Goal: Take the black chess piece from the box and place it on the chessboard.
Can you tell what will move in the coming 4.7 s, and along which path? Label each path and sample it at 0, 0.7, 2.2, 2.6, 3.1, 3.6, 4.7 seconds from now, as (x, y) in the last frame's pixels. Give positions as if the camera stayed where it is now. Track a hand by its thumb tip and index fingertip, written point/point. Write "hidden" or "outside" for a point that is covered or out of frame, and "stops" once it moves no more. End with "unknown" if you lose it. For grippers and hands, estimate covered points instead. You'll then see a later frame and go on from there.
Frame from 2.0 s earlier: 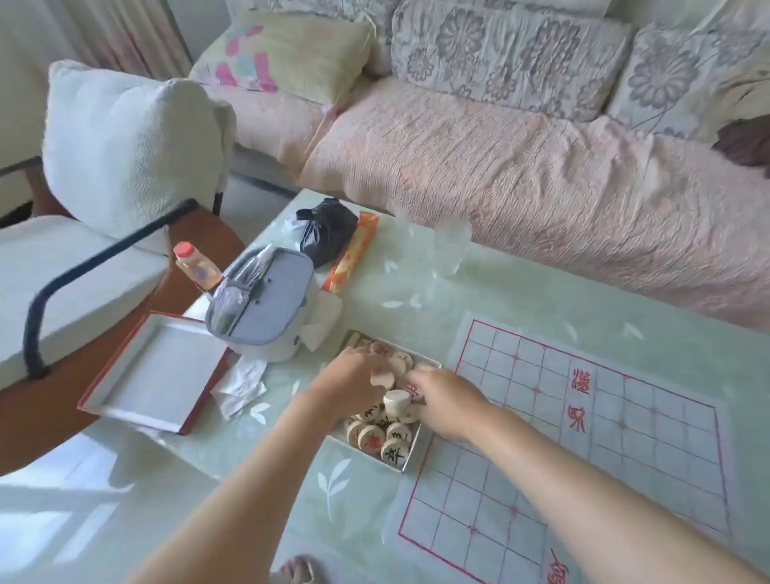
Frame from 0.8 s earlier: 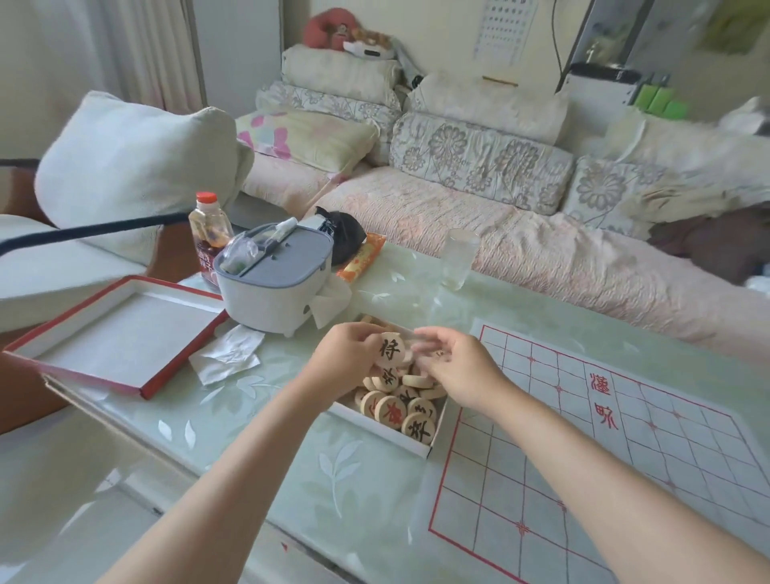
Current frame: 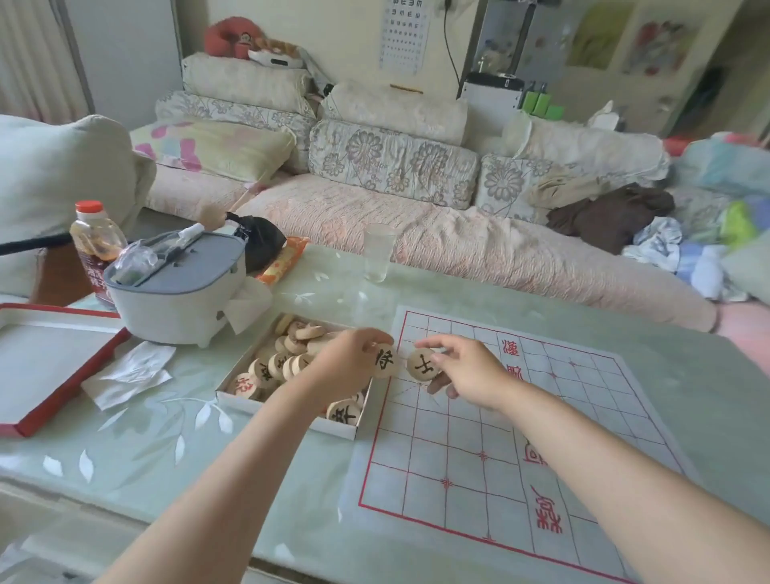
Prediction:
round wooden chess piece, black general 将: (384, 359) (467, 425) (674, 437) (682, 440) (671, 443) stops
round wooden chess piece, black advisor 士: (423, 364) (507, 432) hidden (691, 477) stops
left hand: (370, 345)/(392, 340) (472, 441)/(483, 413) (684, 434)/(666, 429) (639, 436)/(639, 427) (677, 445)/(680, 430) (617, 418)/(623, 406) (317, 363)/(349, 346)
right hand: (436, 354)/(416, 347) (508, 445)/(501, 412) (675, 450)/(699, 444) (683, 440)/(693, 442) (703, 474)/(710, 454) (649, 431)/(640, 418) (372, 375)/(347, 372)

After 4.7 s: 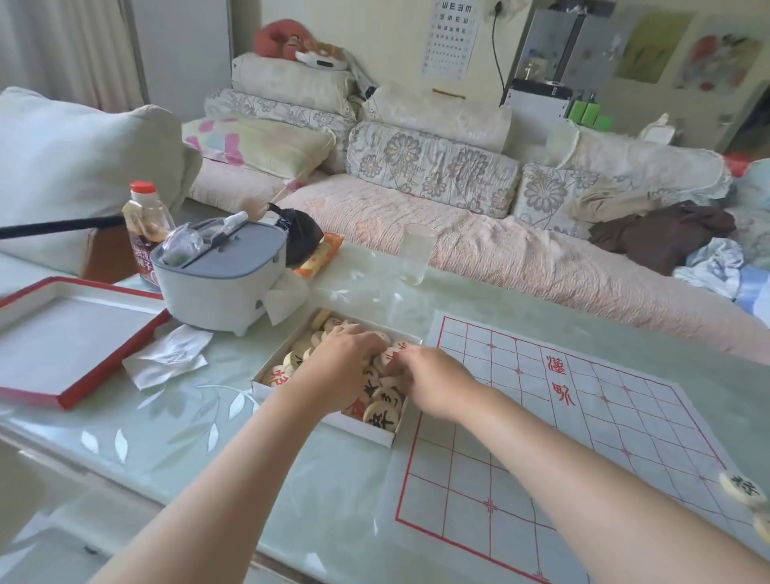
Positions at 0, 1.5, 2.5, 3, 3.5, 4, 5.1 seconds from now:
round wooden chess piece, black cannon 炮: hidden (541, 435) (629, 408) (629, 382) hidden hidden (630, 383)
round wooden chess piece, black soldier 卒: hidden (502, 420) (557, 433) (591, 379) (610, 372) (615, 371) (598, 363)
left hand: (354, 362)/(387, 347) (516, 438)/(514, 399) (559, 420)/(574, 417) (589, 375)/(593, 370) (609, 369)/(613, 374) (584, 390)/(572, 367) (465, 349)/(464, 344)
right hand: (409, 380)/(383, 375) (549, 428)/(535, 421) (628, 407)/(633, 401) (628, 377)/(633, 378) (607, 385)/(613, 364) (612, 366)/(620, 365) (485, 349)/(480, 338)

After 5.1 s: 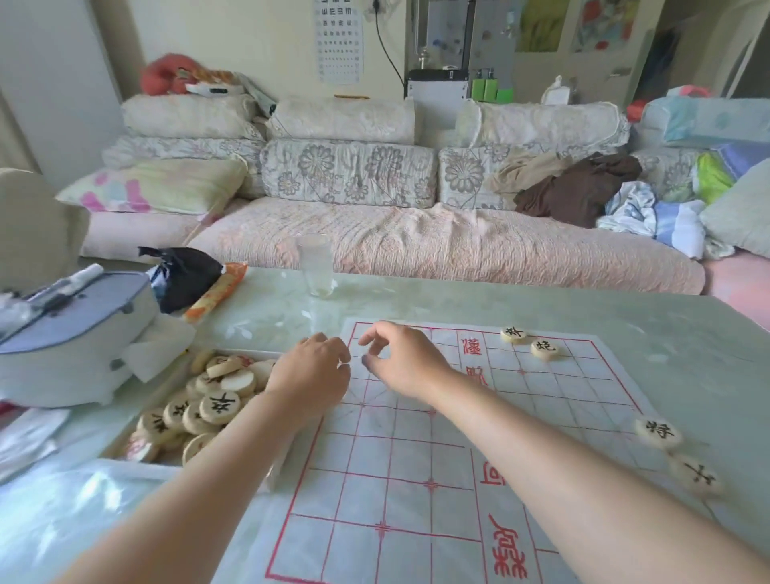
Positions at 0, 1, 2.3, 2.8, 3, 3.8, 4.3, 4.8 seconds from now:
round wooden chess piece, black chariot 車: hidden (256, 414) (461, 452) (545, 372) (588, 348) (590, 343) stops
round wooden chess piece, black soldier 卒: hidden hidden (415, 451) (492, 384) (540, 364) (535, 358) (537, 354) (530, 366)
left hand: (347, 359)/(350, 353) (212, 401)/(218, 388) (420, 470)/(432, 427) (504, 393)/(493, 368) (554, 372)/(537, 355) (539, 372)/(544, 346) (541, 367)/(534, 351) (501, 372)/(501, 356)
right hand: (366, 355)/(361, 344) (248, 401)/(242, 398) (445, 465)/(444, 428) (536, 376)/(545, 367) (583, 347)/(586, 341) (587, 335)/(570, 325) (533, 371)/(535, 351) (520, 370)/(528, 363)

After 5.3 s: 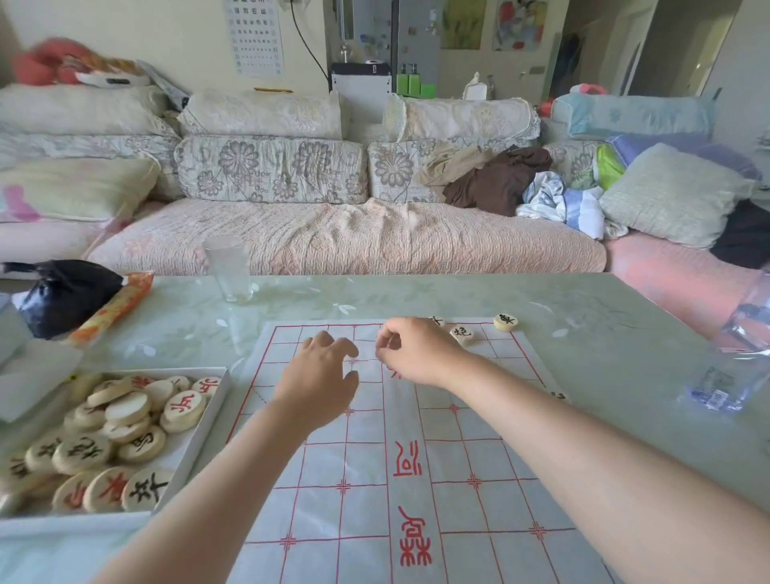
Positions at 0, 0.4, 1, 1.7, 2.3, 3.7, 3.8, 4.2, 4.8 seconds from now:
round wooden chess piece, black soldier 卒: (147, 490) (147, 490) (147, 490) (227, 428) (438, 433) hidden hidden (452, 406) (452, 406)
round wooden chess piece, black cannon 炮: hidden hidden hidden (163, 431) (357, 451) (420, 437) (438, 448) (533, 487) (540, 532)
left hand: (352, 363)/(356, 345) (168, 413)/(188, 399) (74, 455)/(98, 441) (127, 435)/(159, 408) (337, 448)/(363, 437) (425, 445)/(412, 440) (434, 453)/(423, 447) (443, 532)/(437, 479) (427, 504)/(415, 466)
right hand: (378, 350)/(379, 351) (205, 416)/(201, 413) (138, 480)/(120, 468) (224, 425)/(219, 418) (441, 415)/(416, 425) (418, 486)/(422, 440) (426, 496)/(433, 454) (534, 525)/(540, 499) (486, 510)/(486, 496)

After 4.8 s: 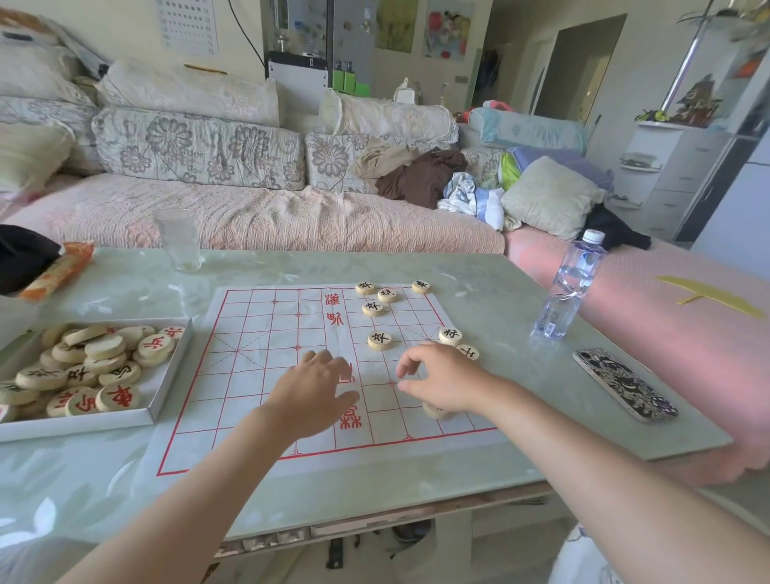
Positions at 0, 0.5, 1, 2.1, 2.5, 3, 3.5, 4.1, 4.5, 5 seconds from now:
round wooden chess piece, black horse 馬: (120, 373) (120, 373) (120, 373) (165, 346) (306, 351) (338, 368) (393, 312) (432, 293) stops
round wooden chess piece, black soldier 卒: hidden hidden hidden (113, 341) (254, 355) (294, 374) (347, 327) (364, 313) (367, 306) (372, 313)
left hand: (361, 388)/(352, 370) (210, 354)/(209, 345) (3, 361)/(39, 343) (120, 344)/(115, 322) (263, 361)/(260, 338) (305, 378)/(304, 356) (356, 326)/(348, 330) (370, 312)/(361, 303) (375, 307)/(369, 293) (384, 321)/(375, 293)
right hand: (398, 385)/(399, 378) (212, 363)/(210, 354) (126, 369)/(107, 366) (145, 359)/(134, 333) (287, 358)/(289, 341) (333, 377)/(322, 354) (386, 314)/(391, 305) (427, 292)/(435, 287) (422, 286)/(421, 288) (368, 306)/(370, 305)

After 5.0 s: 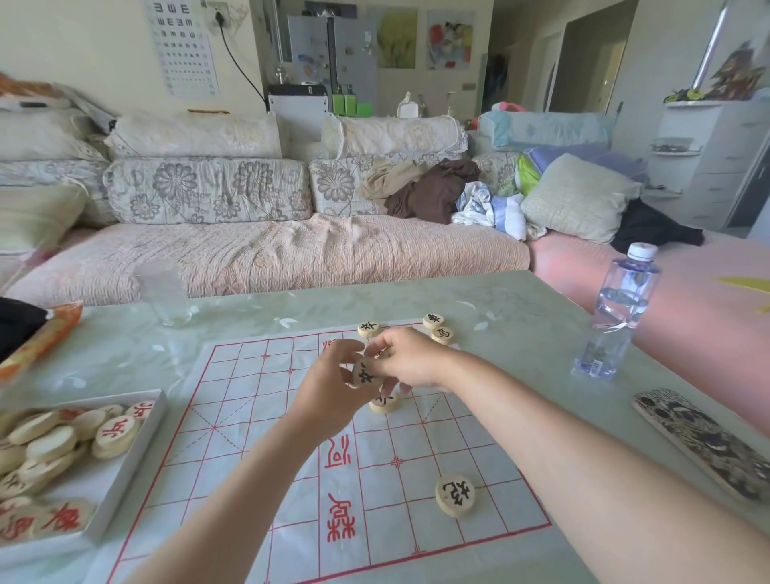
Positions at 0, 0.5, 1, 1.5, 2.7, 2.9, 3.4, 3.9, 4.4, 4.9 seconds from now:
round wooden chess piece, black soldier 卒: (366, 373) (385, 427) (406, 452) hidden hidden hidden hidden hidden hidden (387, 473)
round wooden chess piece, black soldier 卒: hidden hidden hidden hidden hidden (15, 482) (13, 475) (158, 436) (340, 456) (407, 534)
round wooden chess piece, black chariot 車: outside outside outside outside outside outside outside (98, 462) (279, 496) (299, 501)
left hand: (379, 384)/(367, 349) (374, 417)/(378, 420) (371, 498)/(371, 464) (344, 482)/(351, 453) outside outside outside (81, 443)/(106, 429) (269, 471)/(293, 459) (307, 516)/(317, 467)
right hand: (360, 365)/(365, 361) (376, 451)/(370, 408) (398, 465)/(396, 437) (367, 470)/(358, 433) (7, 486)/outside (27, 475)/outside (24, 485)/outside (148, 463)/(142, 426) (330, 487)/(326, 449) (420, 561)/(391, 511)

